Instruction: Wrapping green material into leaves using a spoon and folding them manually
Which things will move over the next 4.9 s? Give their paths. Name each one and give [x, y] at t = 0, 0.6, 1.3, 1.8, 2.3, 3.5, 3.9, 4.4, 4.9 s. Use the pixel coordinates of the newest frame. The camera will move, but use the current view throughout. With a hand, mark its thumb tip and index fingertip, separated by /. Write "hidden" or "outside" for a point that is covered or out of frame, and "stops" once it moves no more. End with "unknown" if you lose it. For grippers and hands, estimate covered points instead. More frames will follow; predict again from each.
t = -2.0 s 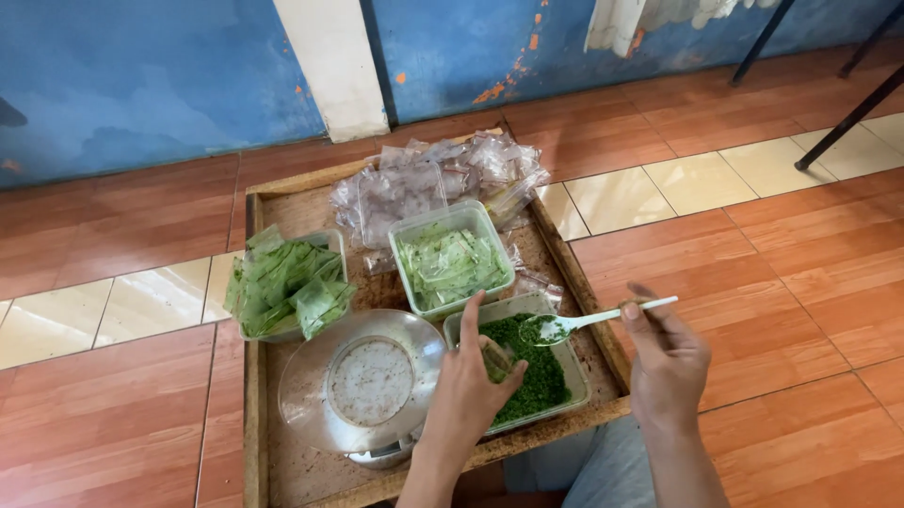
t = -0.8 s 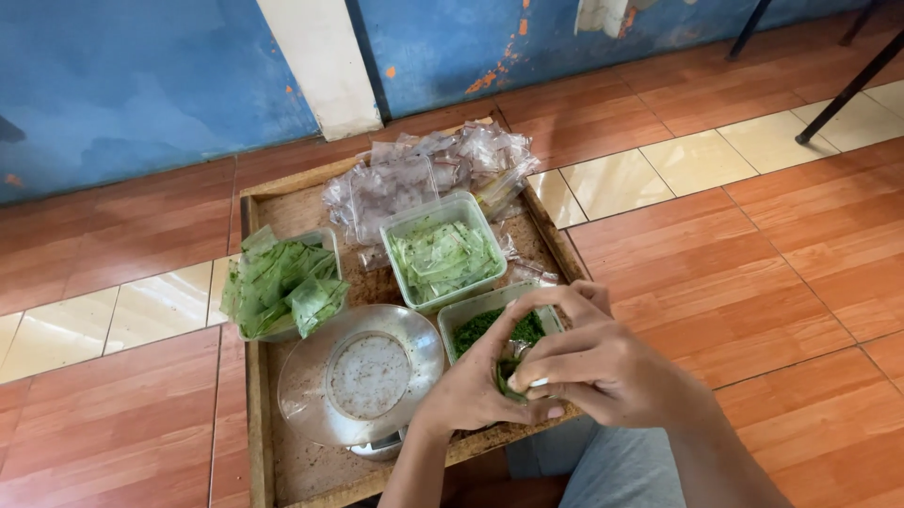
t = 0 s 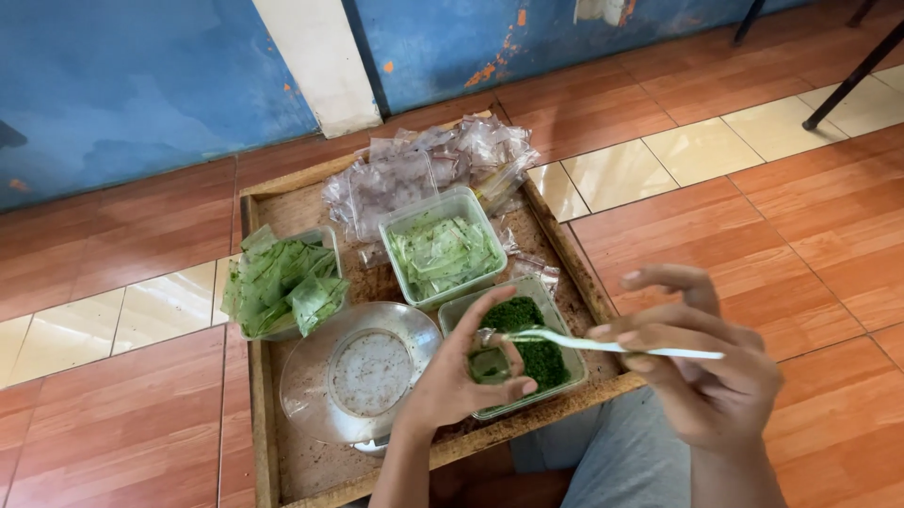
white plastic spoon: [600, 346] [524, 379] [532, 377] [511, 386] [479, 355] hidden hidden [504, 363] [531, 374]
small green-stained plastic bag: [490, 361] [356, 349] [412, 371] [399, 378] [392, 378] [389, 360] [299, 288] [319, 293] [319, 293]
left hand: [530, 389]/[516, 291] [400, 349]/[371, 291] [457, 391]/[424, 327] [525, 376]/[517, 350] [490, 356]/[472, 350] [549, 456]/[545, 453] [541, 413]/[541, 414] [530, 377]/[520, 358] [535, 375]/[530, 359]
right hand: [634, 359]/[621, 343] [531, 402]/[526, 386] [533, 413]/[533, 381] [544, 384]/[550, 366] [406, 402]/[405, 384] [362, 371]/[365, 348] [279, 309]/[289, 284] [363, 299]/[372, 268] [461, 257]/[444, 235]

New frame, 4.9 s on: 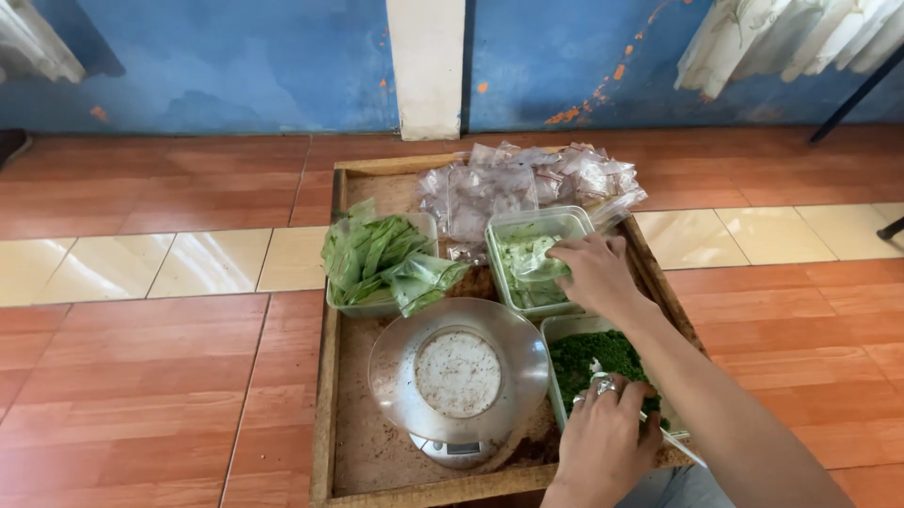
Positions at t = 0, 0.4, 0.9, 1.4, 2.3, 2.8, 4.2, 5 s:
white plastic spoon: [646, 416] [649, 421] [667, 421] [667, 421] [667, 421] [667, 421] [667, 421] [658, 349]
small green-stained plastic bag: [540, 260] [570, 233] [666, 398] [666, 425] [667, 438] [648, 442] [628, 452] [641, 469]
left hand: [651, 418]/[645, 400] [652, 415]/[644, 389] [670, 441]/[619, 343] [679, 448]/[666, 395] [691, 460]/[667, 398] [654, 442]/[651, 419] [673, 442]/[654, 445] [696, 458]/[674, 453]
right hand: [562, 279]/[548, 254] [584, 241]/[580, 233] [687, 390]/[673, 361] [704, 442]/[702, 396] [688, 448]/[688, 405] [678, 467]/[688, 443] [731, 447]/[740, 415] [654, 352]/[654, 348]

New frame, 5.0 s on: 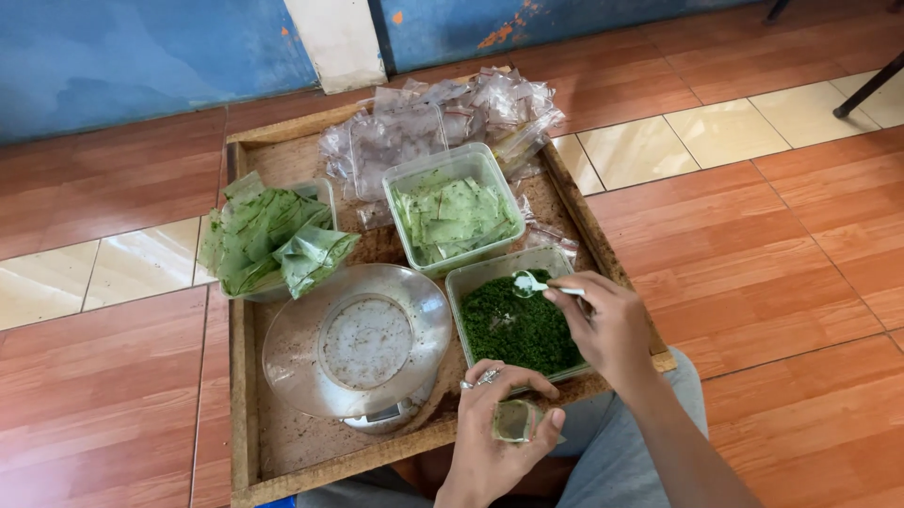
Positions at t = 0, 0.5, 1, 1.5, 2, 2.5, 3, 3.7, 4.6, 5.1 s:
white plastic spoon: [551, 288] [516, 283] [525, 335] [532, 347] [558, 321] [541, 334] [543, 324] [587, 300] [611, 278] [598, 375]
small green-stained plastic bag: [514, 421] [518, 421] [511, 425] [568, 475] [542, 455] [503, 443] [496, 425] [503, 391] [515, 341] [537, 367]
left hand: [563, 404]/[553, 398] [563, 404]/[552, 396] [556, 406]/[545, 396] [611, 458]/[595, 440] [591, 448]/[562, 410] [550, 426]/[525, 431] [541, 413]/[507, 407] [544, 383]/[517, 373] [541, 349]/[519, 332] [577, 377]/[563, 356]
right hand: [547, 292]/[551, 286] [514, 288]/[511, 281] [538, 347]/[523, 341] [542, 351]/[535, 351] [566, 316]/[565, 315] [547, 321]/[544, 322] [547, 311]/[542, 317] [599, 287]/[594, 296] [644, 257]/[624, 270] [617, 383]/[598, 393]

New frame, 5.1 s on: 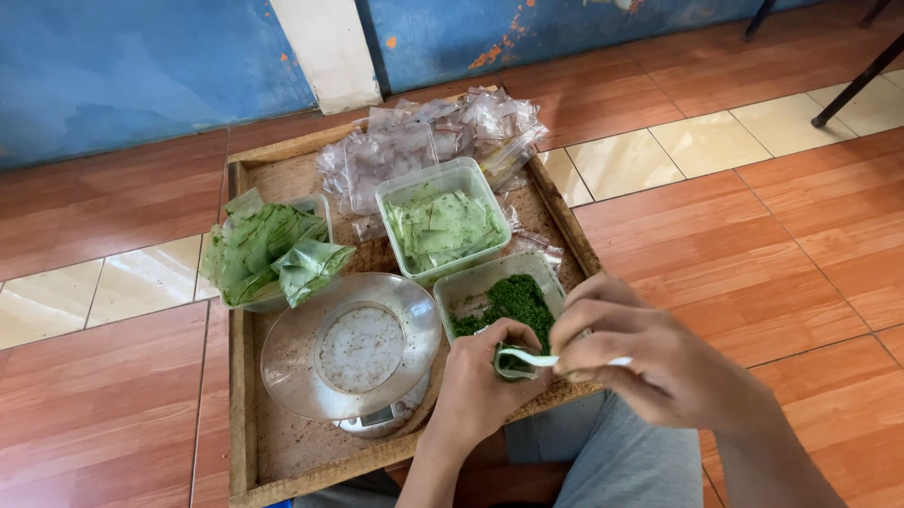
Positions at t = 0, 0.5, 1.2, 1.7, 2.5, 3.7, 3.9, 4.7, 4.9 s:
white plastic spoon: [562, 361] [581, 319] [565, 318] [556, 322] [554, 322] [547, 365] [584, 338] [566, 335] [557, 334]
small green-stained plastic bag: [516, 363] [503, 359] [460, 352] [455, 355] [509, 350] [517, 372] [510, 364] [441, 413] [419, 417]
left hand: [554, 371]/[540, 351] [546, 368]/[526, 332] [508, 348]/[490, 320] [501, 351]/[483, 325] [533, 356]/[511, 302] [556, 378]/[530, 318] [539, 379]/[515, 308] [416, 366]/[424, 272] [410, 380]/[418, 279]
right hand: [577, 366]/[562, 378] [604, 315]/[589, 312] [575, 303]/[569, 304] [569, 310]/[564, 309] [557, 320]/[548, 321] [540, 376]/[543, 382] [603, 340]/[589, 332] [571, 330]/[576, 340] [559, 331]/[563, 337]

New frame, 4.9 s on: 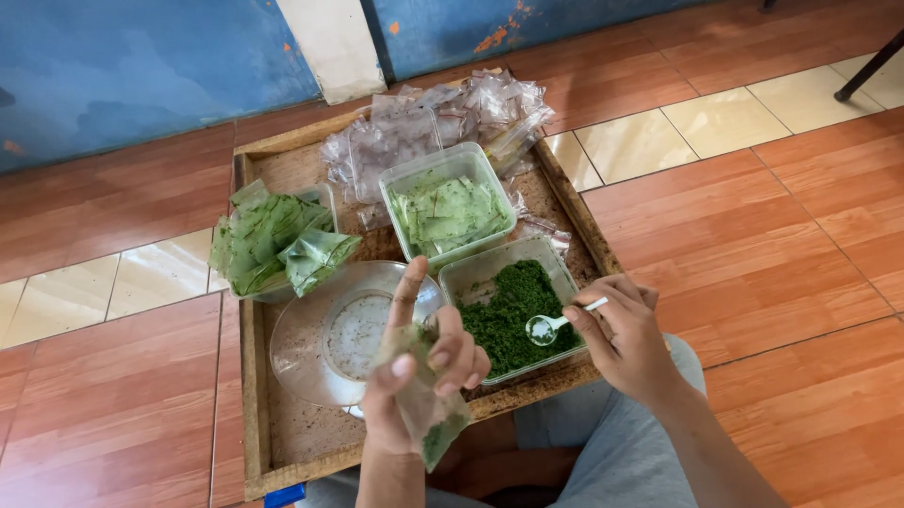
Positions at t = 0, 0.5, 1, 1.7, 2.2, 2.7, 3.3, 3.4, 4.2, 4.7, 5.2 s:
white plastic spoon: [566, 317] [568, 311] [559, 320] [544, 329] [600, 268] [575, 317] [535, 365] [530, 368] [568, 334] [591, 301] [554, 320]
small green-stained plastic bag: [427, 399] [442, 358] [444, 353] [444, 353] [494, 329] [529, 330] [520, 362] [514, 360] [505, 355] [463, 397] [448, 357]
left hand: [417, 363]/[424, 263] [488, 344]/[431, 276] [488, 341]/[435, 275] [488, 341]/[434, 278] [529, 336]/[466, 255] [563, 341]/[516, 247] [556, 362]/[523, 271] [555, 364]/[516, 274] [554, 370]/[491, 272] [463, 355]/[435, 256] [496, 351]/[455, 279]
right hand: [568, 315]/[572, 321] [577, 295]/[572, 302] [562, 302]/[563, 304] [552, 310]/[546, 324] [634, 246]/[628, 244] [570, 330]/[570, 330] [518, 376]/[530, 376] [519, 376]/[528, 381] [574, 338]/[571, 333] [614, 292]/[602, 289] [563, 297]/[565, 313]

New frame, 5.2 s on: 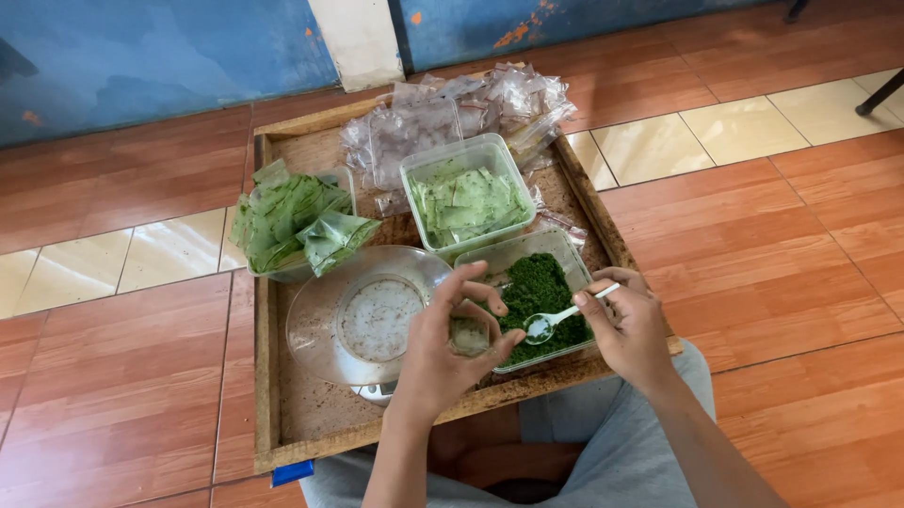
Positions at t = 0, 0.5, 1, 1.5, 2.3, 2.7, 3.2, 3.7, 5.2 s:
white plastic spoon: [571, 310] [562, 314] [565, 308] [627, 245] [572, 346] [583, 339] [565, 340] [662, 277] [598, 284]
small green-stained plastic bag: [469, 337] [470, 338] [473, 331] [533, 313] [551, 328] [550, 332] [543, 329] [507, 333] [457, 325]
left hand: [516, 335]/[480, 261] [520, 339]/[484, 264] [518, 327]/[472, 252] [559, 308]/[493, 216] [588, 333]/[544, 251] [584, 336]/[534, 252] [577, 332]/[529, 259] [547, 323]/[448, 213] [504, 321]/[393, 224]
right hand: [581, 288]/[581, 305] [573, 304]/[564, 306] [583, 292]/[577, 294] [664, 216]/[652, 222] [556, 352]/[572, 348] [566, 343]/[583, 350] [548, 351]/[560, 349] [693, 274]/[671, 266] [624, 270]/[612, 269]

